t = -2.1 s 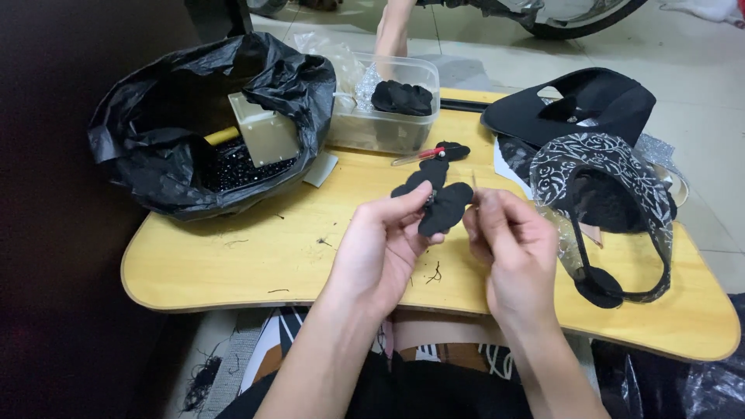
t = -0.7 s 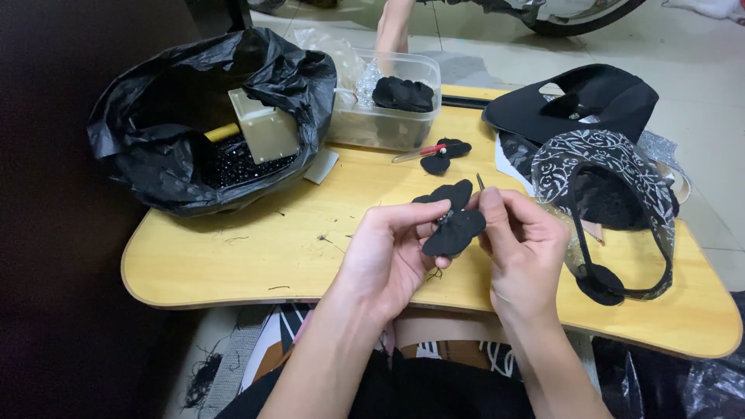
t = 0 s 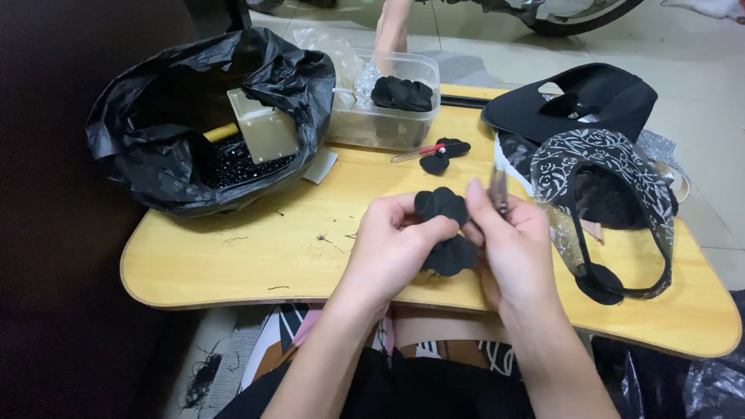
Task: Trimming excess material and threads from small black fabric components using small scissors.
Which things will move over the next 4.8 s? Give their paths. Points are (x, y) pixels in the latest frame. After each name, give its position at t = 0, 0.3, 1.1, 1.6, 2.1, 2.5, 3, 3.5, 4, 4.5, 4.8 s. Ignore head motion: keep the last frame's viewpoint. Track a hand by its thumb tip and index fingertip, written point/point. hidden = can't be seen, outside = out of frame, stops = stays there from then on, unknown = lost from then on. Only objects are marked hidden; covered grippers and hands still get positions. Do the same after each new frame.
black fabric bow with rhinestone cluster: (445, 229) (436, 250) (430, 202) (428, 223) (428, 224) (427, 221) (425, 219) (428, 223) (431, 215) (438, 215) (434, 220)
small thread snip scissors: (499, 192) (477, 203) (501, 192) (478, 235) (470, 237) (467, 235) (465, 235) (477, 204) (485, 214) stops
left hand: (454, 224)/(455, 227) (446, 236)/(445, 247) (460, 197)/(451, 200) (450, 240)/(446, 228) (447, 233)/(444, 229) (443, 226)/(438, 224) (447, 233)/(440, 229) (453, 225)/(448, 216) (429, 182)/(441, 192) (443, 188)/(451, 201) (444, 195)/(451, 205)
right hand: (464, 181)/(459, 211) (439, 203)/(450, 209) (469, 177)/(466, 189) (479, 205)/(452, 237) (466, 208)/(452, 248) (461, 205)/(456, 247) (461, 205)/(442, 242) (482, 180)/(463, 214) (460, 205)/(462, 202) (475, 197)/(470, 208) (481, 196)/(470, 208)

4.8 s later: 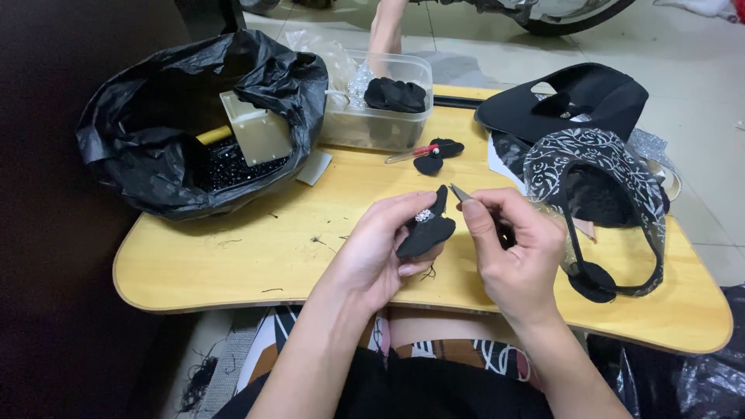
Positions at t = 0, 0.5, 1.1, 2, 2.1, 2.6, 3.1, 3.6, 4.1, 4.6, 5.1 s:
black fabric bow with rhinestone cluster: (427, 221) (432, 237) (440, 236) (450, 224) (450, 227) (449, 233) (447, 228) (468, 200) (471, 197) (467, 191) (471, 186)
small thread snip scissors: (477, 209) (468, 205) (484, 204) (495, 213) (485, 204) (468, 207) (481, 199) (519, 187) (528, 187) (530, 184) (541, 185)
left hand: (437, 196)/(444, 206) (444, 206)/(451, 216) (444, 200)/(433, 212) (446, 189)/(461, 194) (449, 193)/(463, 200) (454, 201)/(471, 205) (448, 196)/(450, 189) (450, 168)/(453, 188) (441, 192)/(455, 199) (432, 180)/(445, 198) (444, 186)/(430, 180)
right hand: (473, 197)/(462, 209) (465, 194)/(451, 205) (459, 193)/(464, 227) (510, 163)/(468, 191) (491, 173)/(463, 189) (475, 194)/(457, 215) (450, 192)/(453, 207) (485, 173)/(487, 200) (495, 172)/(489, 192) (496, 174)/(486, 192) (503, 172)/(495, 188)

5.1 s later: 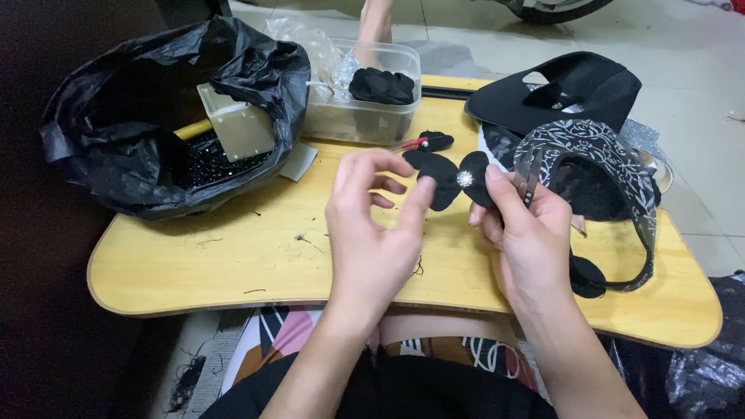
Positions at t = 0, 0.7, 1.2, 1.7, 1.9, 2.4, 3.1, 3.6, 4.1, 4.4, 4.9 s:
black fabric bow with rhinestone cluster: (458, 180) (458, 184) (429, 233) (415, 215) (417, 215) (414, 219) (403, 220) (403, 221) (402, 222) (405, 221) (413, 224)
small thread snip scissors: (529, 178) (523, 179) (476, 198) (459, 195) (459, 195) (458, 199) (452, 207) stops
left hand: (428, 181)/(412, 175) (419, 190)/(420, 191) (438, 203)/(429, 208) (414, 187)/(416, 194) (418, 190)/(420, 196) (418, 196)/(417, 201) (419, 192)/(417, 196) (421, 192)/(423, 196) (420, 191)/(425, 195) (425, 191)/(427, 197) (433, 195)/(437, 201)
right hand: (490, 166)/(482, 181) (484, 172)/(476, 180) (446, 189)/(446, 206) (469, 178)/(443, 206) (472, 183)/(451, 213) (468, 180)/(450, 218) (457, 188)/(440, 222) (459, 186)/(442, 227) (458, 188)/(442, 222) (458, 189)/(443, 229) (460, 186)/(445, 231)

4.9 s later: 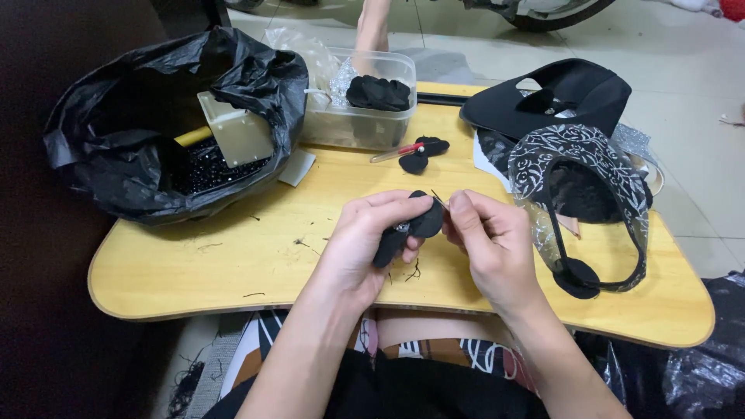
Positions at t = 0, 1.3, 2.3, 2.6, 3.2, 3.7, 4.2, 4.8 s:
black fabric bow with rhinestone cluster: (407, 227) (336, 129) (382, 88) stops
black fabric bow with pearl: (421, 152) (421, 152) (406, 196) (397, 196) (421, 169) (375, 176) (385, 180) (387, 180)
small thread snip scissors: (447, 208) (438, 216) (517, 195) (500, 192) (502, 179) (452, 205) (424, 210) (421, 212)
left hand: (429, 200)/(433, 205) (381, 154)/(387, 141) (378, 192)/(380, 193) (368, 193)/(371, 192) (425, 193)/(407, 169) (414, 188)/(411, 198) (412, 196)/(414, 213) (411, 199)/(410, 212)
right hand: (455, 191)/(441, 234) (433, 208)/(433, 207) (480, 178)/(473, 199) (467, 188)/(458, 186) (456, 170)/(447, 184) (457, 192)/(429, 207) (429, 209)/(421, 216) (428, 207)/(421, 221)

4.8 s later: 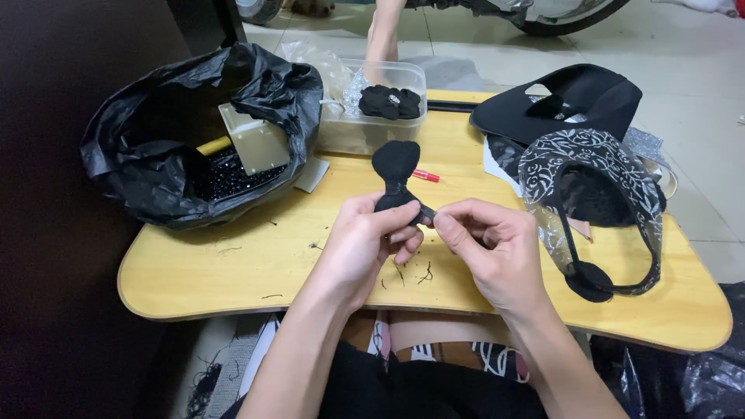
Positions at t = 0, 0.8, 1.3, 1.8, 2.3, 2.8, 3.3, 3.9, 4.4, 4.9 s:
black fabric bow with pearl: (397, 186) (416, 218) (403, 219) (405, 221) (407, 226) (409, 230) (409, 235) (419, 179) (398, 179) (416, 187)
small thread snip scissors: (430, 216) (471, 189) (442, 202) (442, 204) (446, 204) (452, 240) (446, 233) (468, 198) (432, 206) (440, 204)
left hand: (420, 205)/(419, 217) (454, 231)/(439, 232) (416, 206)/(417, 214) (416, 208)/(417, 217) (417, 217)/(419, 227) (418, 222)/(418, 231) (418, 227)/(422, 235) (425, 193)/(424, 190) (401, 187)/(409, 191) (414, 196)/(422, 202)
right hand: (437, 212)/(430, 225) (429, 189)/(437, 186) (448, 203)/(427, 205) (450, 205)/(433, 219) (450, 201)/(433, 220) (444, 210)/(431, 238) (439, 214)/(429, 238) (433, 204)/(438, 210) (436, 202)/(421, 215) (445, 201)/(429, 215)

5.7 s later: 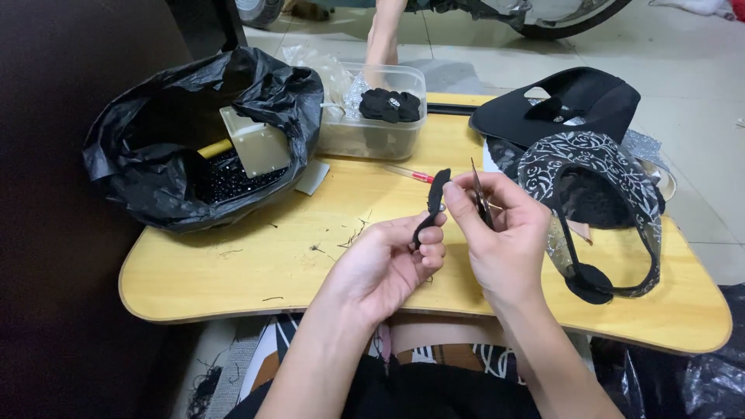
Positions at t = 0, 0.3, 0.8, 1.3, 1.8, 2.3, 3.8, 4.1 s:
black fabric bow with pearl: (433, 207) (435, 208) (434, 201) (403, 206) (406, 209) (405, 208) (370, 195) (386, 200)
small thread snip scissors: (482, 198) (487, 198) (489, 185) (474, 214) (480, 221) (460, 220) (504, 198) (470, 200)
left hand: (429, 222)/(449, 218) (430, 222)/(449, 220) (374, 180)/(435, 226) (427, 207)/(421, 216) (421, 215)/(419, 220) (419, 215)/(416, 220) (389, 190)/(389, 194) (407, 193)/(406, 193)
right hand: (449, 186)/(455, 183) (464, 185)/(459, 187) (465, 186)/(464, 187) (433, 209)/(440, 195) (465, 196)/(456, 200) (436, 205)/(430, 208) (454, 206)/(470, 193) (432, 201)/(429, 199)

